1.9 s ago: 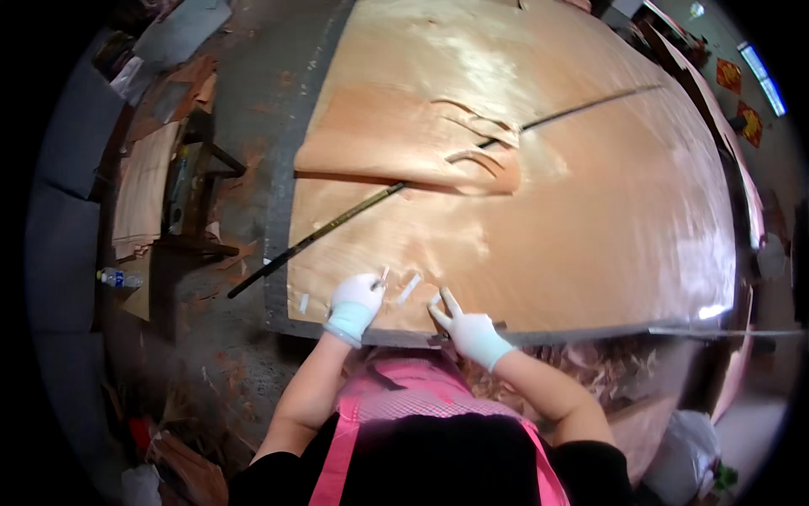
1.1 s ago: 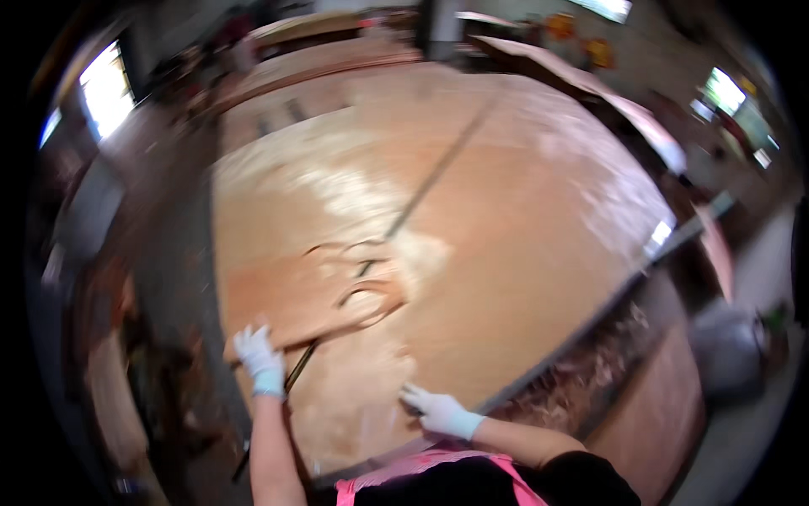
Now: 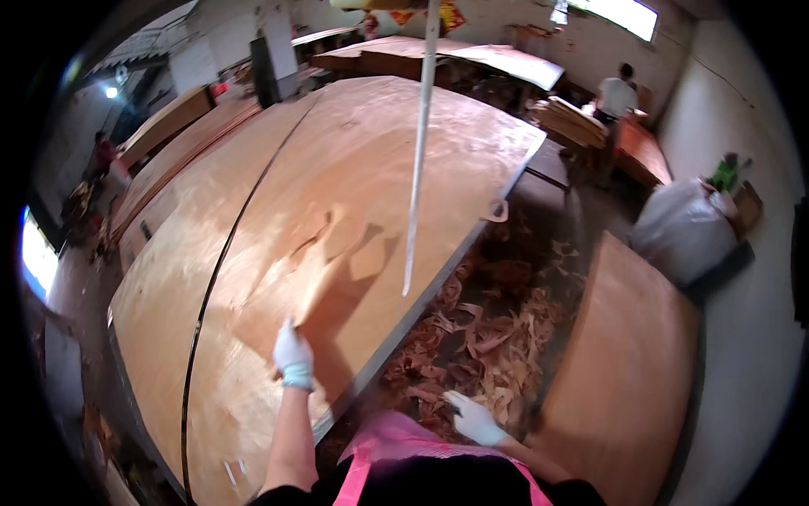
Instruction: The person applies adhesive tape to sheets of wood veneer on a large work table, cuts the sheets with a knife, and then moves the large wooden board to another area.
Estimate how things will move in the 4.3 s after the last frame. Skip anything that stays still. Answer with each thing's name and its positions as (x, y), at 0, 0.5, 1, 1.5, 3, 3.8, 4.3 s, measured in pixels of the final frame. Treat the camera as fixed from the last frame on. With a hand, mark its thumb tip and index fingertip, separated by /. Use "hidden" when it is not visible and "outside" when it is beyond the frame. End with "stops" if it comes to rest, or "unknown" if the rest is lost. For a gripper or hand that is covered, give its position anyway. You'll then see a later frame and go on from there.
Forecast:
small veneer sheet with cutouts: (297, 288) (437, 225) (465, 155) (463, 171) (454, 171) (468, 176) (470, 176)
small dark knife: hidden hidden hidden (538, 223) (486, 182) (502, 185) (506, 183)
short white tape piece: (286, 321) (428, 248) (417, 141) (423, 176) (452, 209) (458, 220) (461, 219)
left hand: (296, 335)/(290, 322) (431, 264)/(430, 250) (428, 161)/(421, 149) (443, 190)/(428, 179) (456, 215)/(457, 211) (477, 218)/(461, 217) (481, 217)/(465, 216)
right hand: (458, 415)/(447, 392) (506, 345)/(503, 328) (529, 276)/(523, 266) (542, 224)/(531, 220) (479, 180)/(483, 192) (499, 191)/(501, 195) (502, 189)/(504, 194)

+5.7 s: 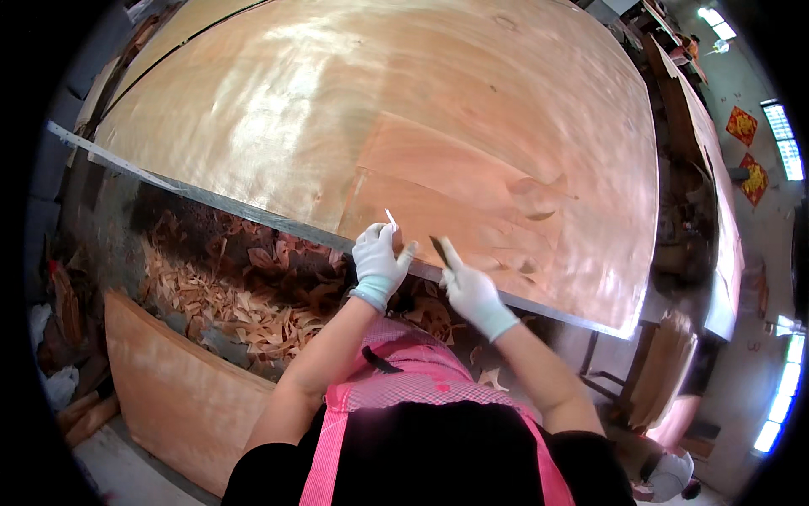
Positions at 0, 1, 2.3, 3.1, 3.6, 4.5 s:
small veneer sheet with cutouts: (449, 196) (449, 196) (457, 138) (460, 129) stops
small dark knife: (440, 250) (468, 282) hidden hidden (432, 283) hidden
short white tape piece: (391, 219) (390, 218) (426, 138) (413, 247) stops
left hand: (405, 246)/(394, 227) (411, 257)/(391, 228) (413, 164)/(413, 159) (416, 251)/(397, 256) (374, 240)/(367, 232) (381, 278)/(382, 265)
right hand: (448, 275)/(446, 241) (472, 293)/(482, 261) (417, 294)/(425, 265) (426, 279)/(428, 251) (444, 283)/(439, 252) (448, 304)/(436, 267)

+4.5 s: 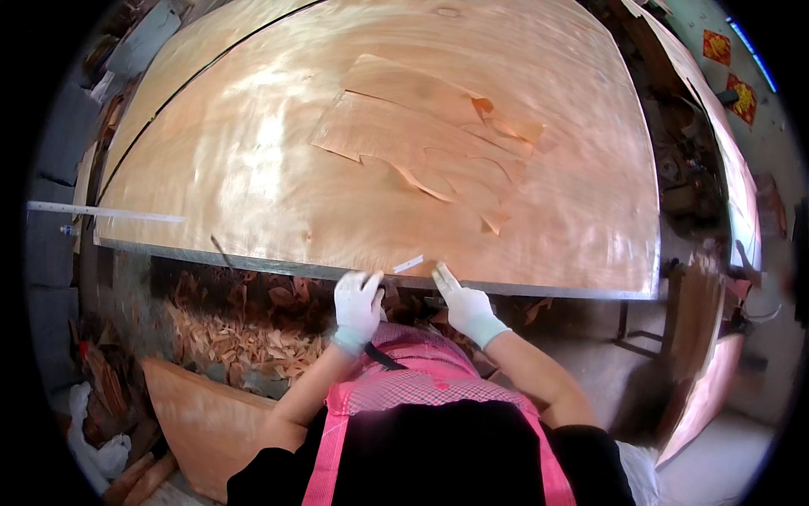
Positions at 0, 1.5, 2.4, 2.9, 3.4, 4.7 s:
small dark knife: hidden hidden (384, 290) (301, 291) (245, 269) (485, 280)
long perforated white tape strip: (104, 213) (104, 213) (104, 213) hidden (69, 235) (97, 223)
left hand: (385, 297)/(383, 284) (378, 325)/(378, 326) (143, 292)/(140, 286) (140, 243)/(150, 228) (184, 262)/(195, 254) (415, 305)/(414, 306)
right hand: (457, 306)/(438, 273) (458, 303)/(436, 271) (393, 290)/(368, 278) (305, 292)/(282, 282) (241, 280)/(235, 269) (478, 274)/(463, 269)

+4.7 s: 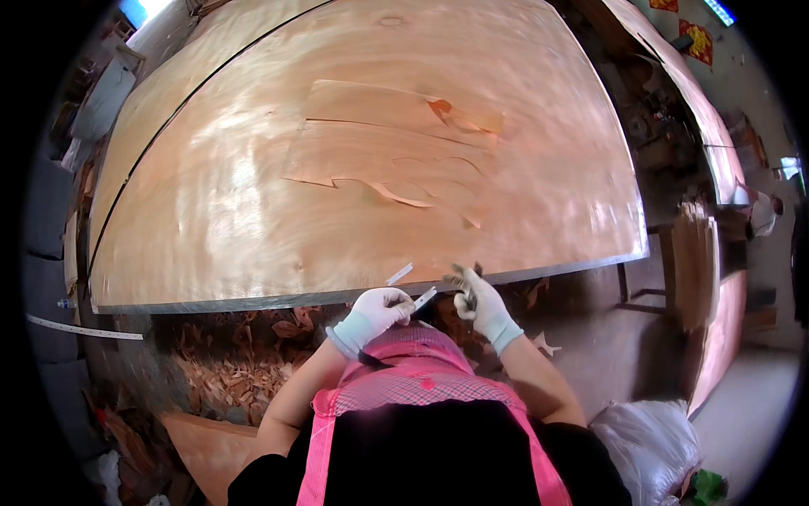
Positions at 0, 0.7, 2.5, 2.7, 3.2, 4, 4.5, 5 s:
small dark knife: (475, 275) (450, 268) hidden hidden hidden hidden hidden hidden
short white tape piece: (423, 300) (431, 275) (423, 271) stops
left hand: (413, 312)/(412, 313) (428, 277)/(415, 284) (371, 384)/(377, 372) (370, 383)/(380, 372) (375, 369)/(374, 362) (383, 335)/(377, 334) (386, 336)/(379, 334) (329, 374)/(331, 372)
right hand: (468, 270)/(453, 268) (445, 269)/(453, 268) (464, 369)/(456, 360) (465, 367)/(452, 359) (457, 353)/(449, 343) (439, 353)/(433, 342) (435, 343)/(443, 338) (445, 355)/(445, 354)

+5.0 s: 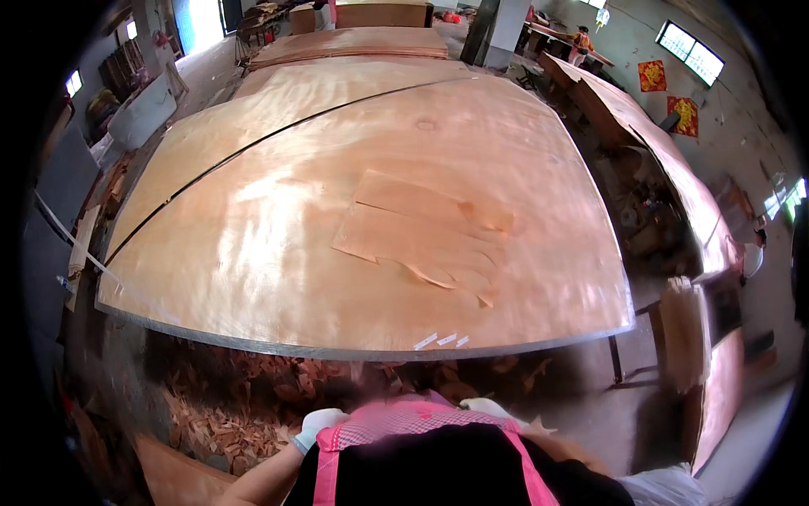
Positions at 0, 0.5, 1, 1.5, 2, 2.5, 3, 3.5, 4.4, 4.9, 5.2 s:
small veneer sheet with cutouts: (423, 233) (423, 233) (423, 233) (423, 233) (429, 249) (396, 145) (372, 176) stops
large wood veneer sheet: (369, 196) (369, 196) (369, 196) (369, 196) (369, 196) (369, 196) (369, 196) (372, 222) (387, 200) (373, 179) (306, 179)
small dark knife: hidden hidden (420, 341) (393, 266) (439, 198) (417, 167) (360, 373) (394, 379) (397, 347) (435, 270) (435, 253)
left hand: (347, 424)/(347, 424) (314, 459)/(319, 455) (338, 394)/(342, 381) (332, 403)/(345, 397) (326, 416)/(343, 412) (288, 353)/(271, 328) (285, 344)/(283, 325) (286, 346)/(283, 323) (271, 247)/(272, 246) (270, 267)/(262, 250) (204, 293)/(204, 296)
right hand: (459, 413)/(457, 414) (474, 427)/(464, 428) (412, 341)/(413, 333) (390, 265)/(390, 244) (434, 203)/(441, 189) (414, 162)/(416, 140) (349, 377)/(356, 358) (393, 371)/(390, 368) (385, 353)/(381, 349) (421, 264)/(417, 276) (418, 250)/(417, 257)

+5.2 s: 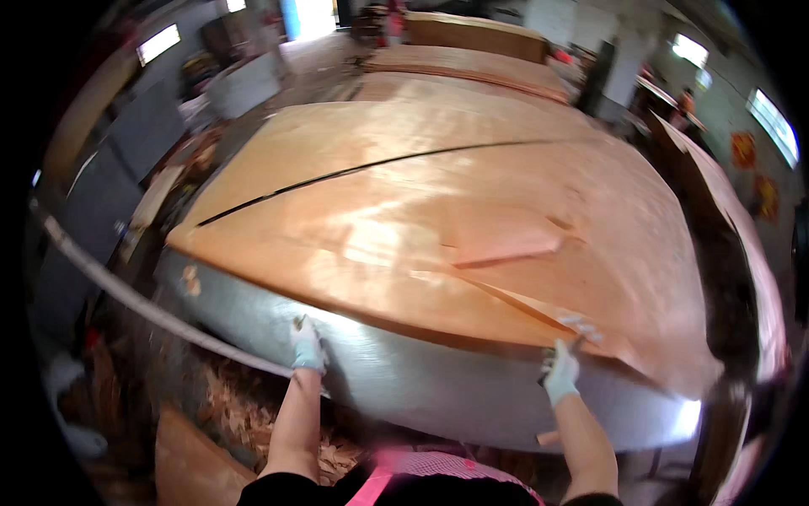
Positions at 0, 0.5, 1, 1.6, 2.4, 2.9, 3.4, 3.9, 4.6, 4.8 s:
small veneer sheet with cutouts: (508, 237) (508, 237) (508, 237) (508, 237) (508, 237) (508, 237) (435, 395) (449, 394) (535, 340) (519, 358)
large wood veneer sheet: (449, 221) (394, 217) (391, 308) (488, 391) (514, 340) (504, 345) (513, 388) stops
small dark knife: (574, 347) (555, 387) (517, 442) (467, 498) (513, 437) (472, 460) (453, 467) (447, 499) (511, 477) (550, 464)
left hand: (305, 316)/(302, 316) (298, 288)/(302, 288) (292, 414)/(297, 410) (309, 418)/(298, 402) (313, 364)/(322, 375) (279, 363)/(281, 373) (387, 411)/(395, 388) (446, 388)/(454, 381) (565, 320)/(577, 297) (527, 381)/(538, 345)
right hand: (559, 340)/(555, 345) (542, 379)/(536, 384) (538, 475)/(531, 480) (455, 494)/(452, 497) (512, 431)/(498, 435) (470, 453)/(458, 455) (449, 461)/(437, 462) (446, 493)/(439, 490) (505, 474)/(495, 473) (546, 457)/(536, 455)

